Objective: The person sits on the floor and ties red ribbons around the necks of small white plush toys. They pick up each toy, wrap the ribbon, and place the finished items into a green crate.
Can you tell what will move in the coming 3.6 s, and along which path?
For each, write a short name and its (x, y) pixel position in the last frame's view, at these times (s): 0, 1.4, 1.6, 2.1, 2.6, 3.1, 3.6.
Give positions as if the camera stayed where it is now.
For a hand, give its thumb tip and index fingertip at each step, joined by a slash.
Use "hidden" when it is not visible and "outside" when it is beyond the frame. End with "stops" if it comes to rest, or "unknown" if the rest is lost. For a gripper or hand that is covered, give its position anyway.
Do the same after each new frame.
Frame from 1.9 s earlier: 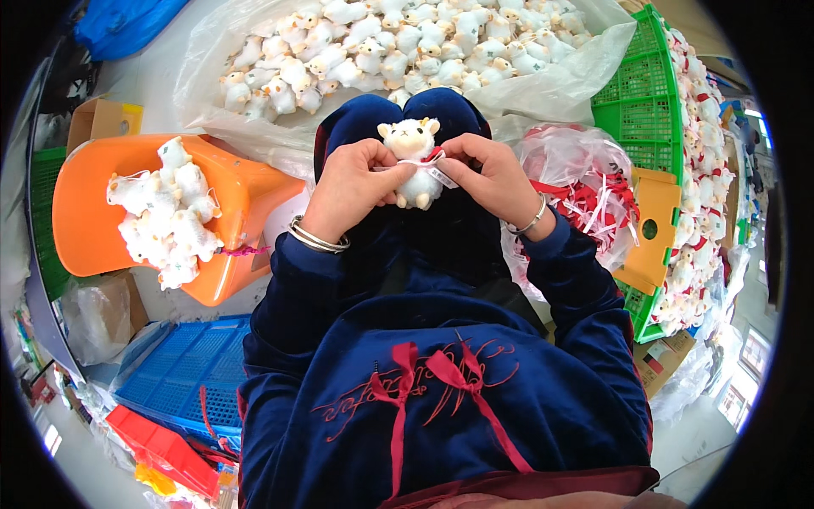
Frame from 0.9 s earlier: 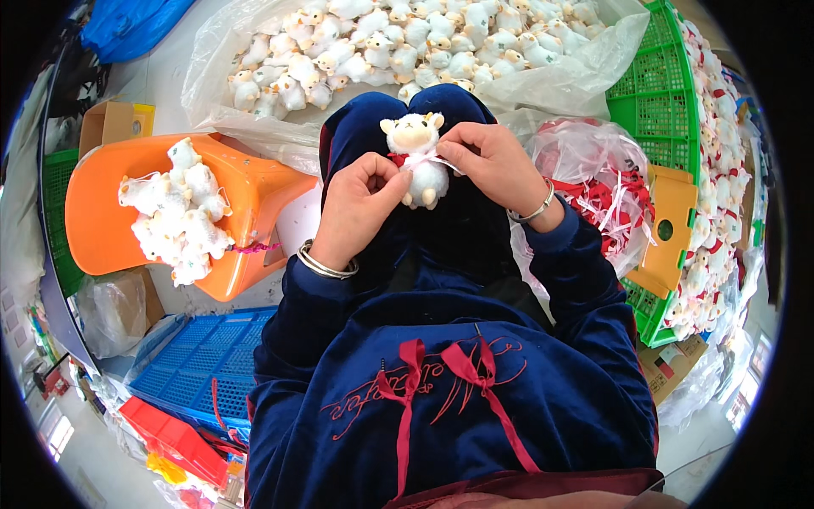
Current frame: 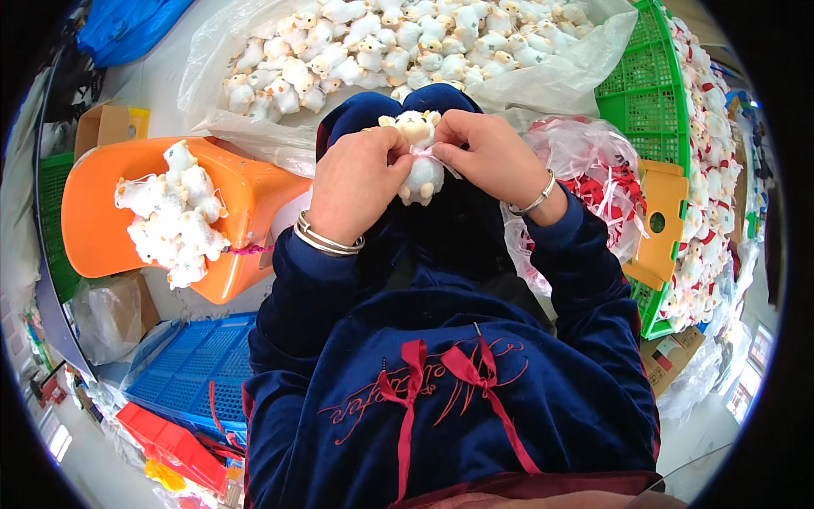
red and white ribbon: (422, 153) (431, 175) (435, 178) (431, 172) (422, 172) stops
left hand: (409, 159)/(396, 157) (437, 180)/(410, 186) (441, 182)/(416, 185) (415, 175)/(408, 182) (401, 168)/(408, 184) (409, 174)/(408, 184) (413, 181)/(408, 184)
right hand: (439, 146)/(446, 147) (443, 167)/(451, 174) (444, 166)/(448, 173) (445, 164)/(448, 172) (452, 156)/(439, 165) (436, 162)/(433, 165) (435, 167)/(432, 164)

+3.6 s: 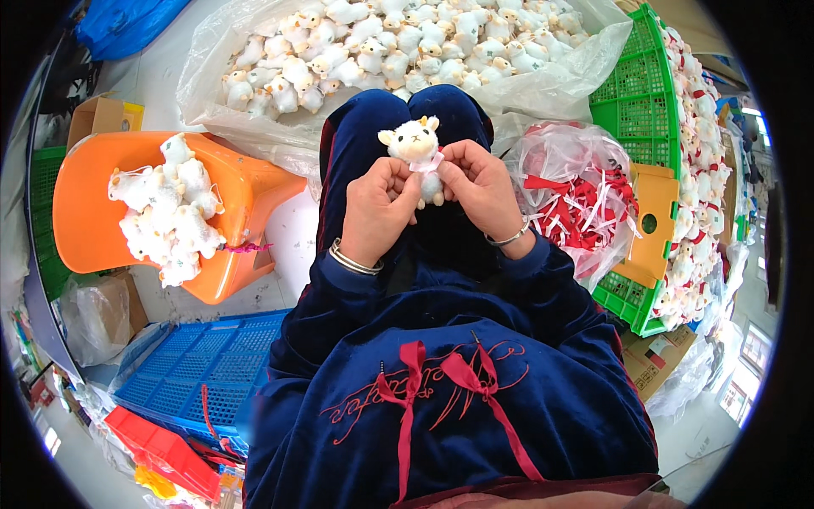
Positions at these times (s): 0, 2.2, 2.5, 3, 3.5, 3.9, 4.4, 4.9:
white plush lamb: (417, 158) (409, 159) (411, 160) (411, 160) (411, 158) (423, 149) (455, 148) (581, 138)
red and white ribbon: (425, 164) (420, 168) (424, 167) (419, 171) (417, 162) (428, 165) (446, 145) (583, 129)
left hand: (418, 179)/(412, 182) (421, 171)/(408, 175) (416, 170)/(408, 179) (407, 168)/(408, 179) (386, 166)/(386, 165) (427, 185)/(405, 146) (427, 170)/(422, 158) (477, 170)/(478, 157)
right hand: (440, 165)/(437, 162) (433, 161)/(434, 170) (437, 156)/(434, 168) (432, 157)/(434, 168) (444, 174)/(446, 156) (428, 203)/(443, 143) (451, 197)/(475, 137) (560, 164)/(594, 145)

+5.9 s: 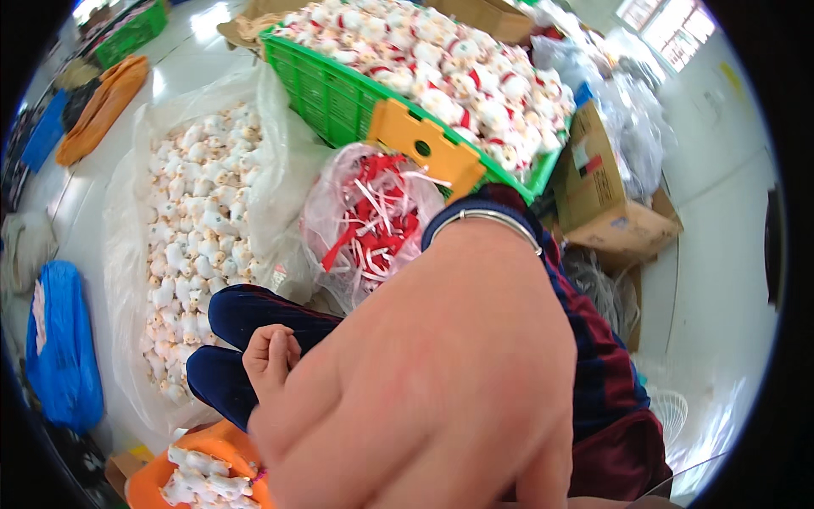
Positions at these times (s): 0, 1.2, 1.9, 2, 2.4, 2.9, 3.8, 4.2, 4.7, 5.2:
white plush lamb: hidden hidden hidden hidden hidden (181, 477) (164, 482) (219, 366) (237, 319) (258, 327)
left hand: (280, 331)/(289, 334) (326, 323)/(334, 322) (285, 358)/(291, 353) (271, 371)/(276, 365) (255, 414)/(255, 406) (215, 475)/(218, 471) (165, 471)/(152, 479) (218, 394)/(177, 362) (259, 344)/(233, 333) (275, 356)/(243, 335)
right hand: (558, 505)/outside (505, 205)/(442, 231) (415, 339)/(416, 337) (385, 345)/(386, 340) (348, 319)/(354, 312) (360, 286)/(366, 281) (257, 240)/(272, 249) (244, 391)/(208, 363) (256, 336)/(228, 317) (247, 334)/(233, 321)

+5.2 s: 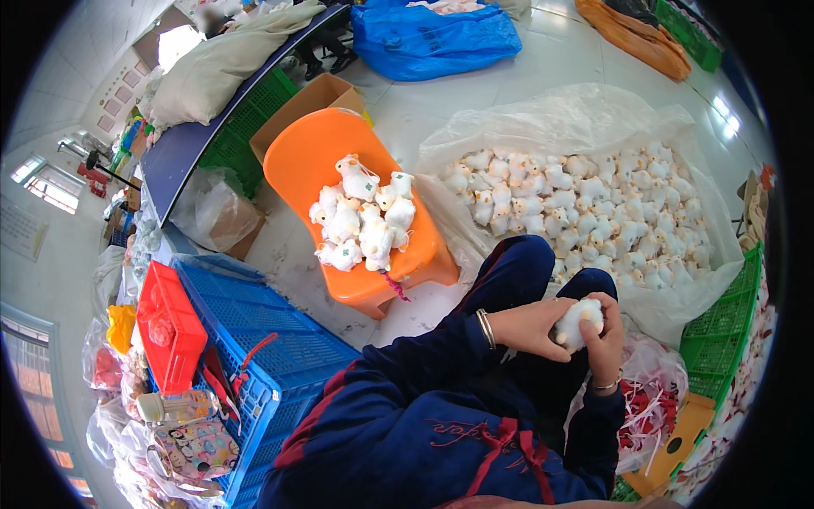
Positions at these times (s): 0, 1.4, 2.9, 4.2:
white plush lamb: (580, 323) (558, 305) (542, 290) (552, 370)
red and white ribbon: hidden (628, 370) (607, 377) (577, 346)
left hand: (566, 352)/(578, 312) (550, 326)/(566, 289) (554, 304)/(552, 280) (546, 377)/(574, 348)
right hand: (584, 320)/(587, 298) (594, 311)/(589, 299) (621, 386)/(624, 383) (579, 329)/(573, 328)

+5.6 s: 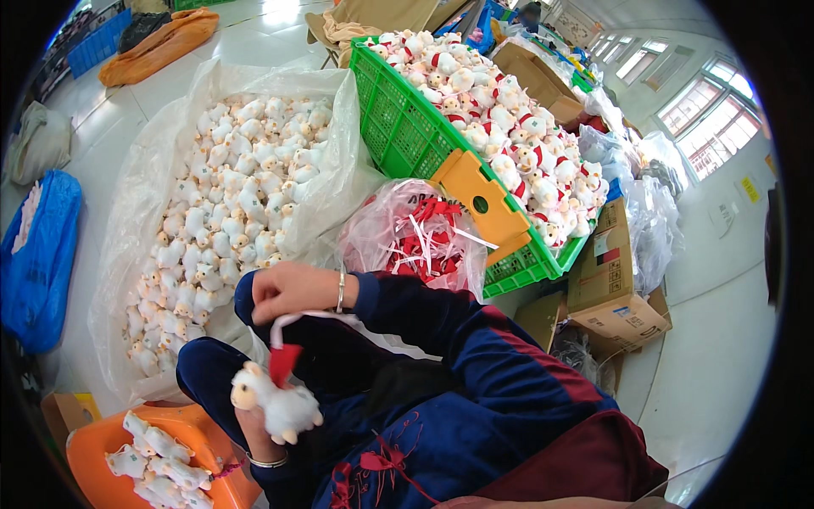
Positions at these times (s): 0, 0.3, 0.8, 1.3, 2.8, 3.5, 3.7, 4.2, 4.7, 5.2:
white plush lamb: (276, 402) (261, 376) (277, 382) (278, 399) (264, 378) (262, 358) (264, 359) (265, 356) (266, 354) (260, 350)
red and white ribbon: (282, 358) (257, 330) (261, 338) (269, 350) hidden (273, 340) (272, 345) (281, 338) (284, 348) (268, 347)
left hand: (259, 401)/(266, 374) (254, 377)/(248, 358) (272, 387)/(262, 372) (258, 383)/(249, 375) (270, 382)/(264, 367) (262, 372)/(257, 387) (264, 373)/(258, 392) (272, 369)/(265, 377) (270, 364)/(262, 372) (262, 357)/(256, 362)
right hand: (260, 328)/(266, 314) (283, 395)/(276, 359) (280, 403)/(266, 373) (294, 419)/(269, 388) (270, 366)/(253, 355) (274, 335)/(275, 331) (275, 344)/(279, 340) (276, 350)/(273, 345) (284, 360)/(283, 353) (267, 352)/(267, 341)

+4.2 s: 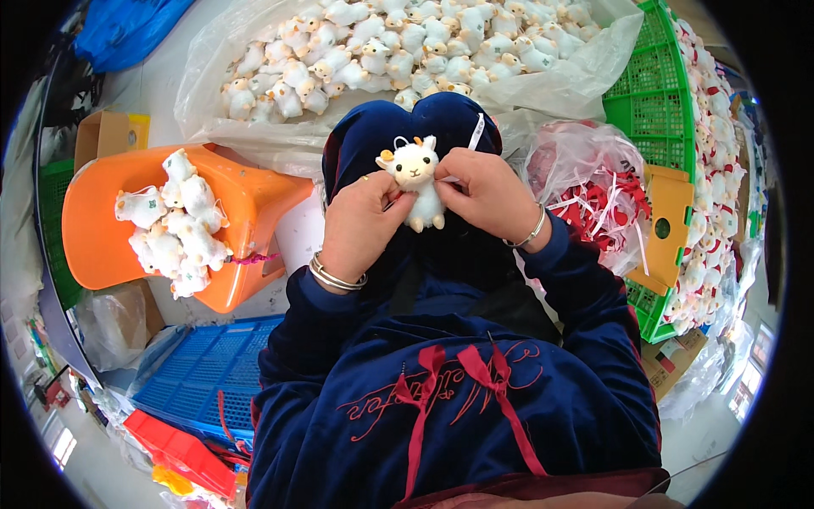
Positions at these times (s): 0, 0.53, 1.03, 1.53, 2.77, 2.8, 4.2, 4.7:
red and white ribbon: (453, 178) (446, 190) (429, 175) (428, 175) (394, 172) (406, 177) (421, 151) (415, 154)
left hand: (411, 199)/(394, 200) (414, 193)/(395, 193) (413, 180)/(399, 178) (403, 180)/(394, 179) (423, 174)/(426, 172) (423, 169)/(425, 166) (415, 161)/(412, 152) (389, 163)/(382, 152)
right hand: (439, 186)/(439, 178) (439, 203)/(443, 195) (428, 181)/(437, 169) (424, 180)/(436, 167) (412, 183)/(402, 175) (405, 184)/(391, 175) (431, 161)/(428, 158) (429, 146)/(429, 145)

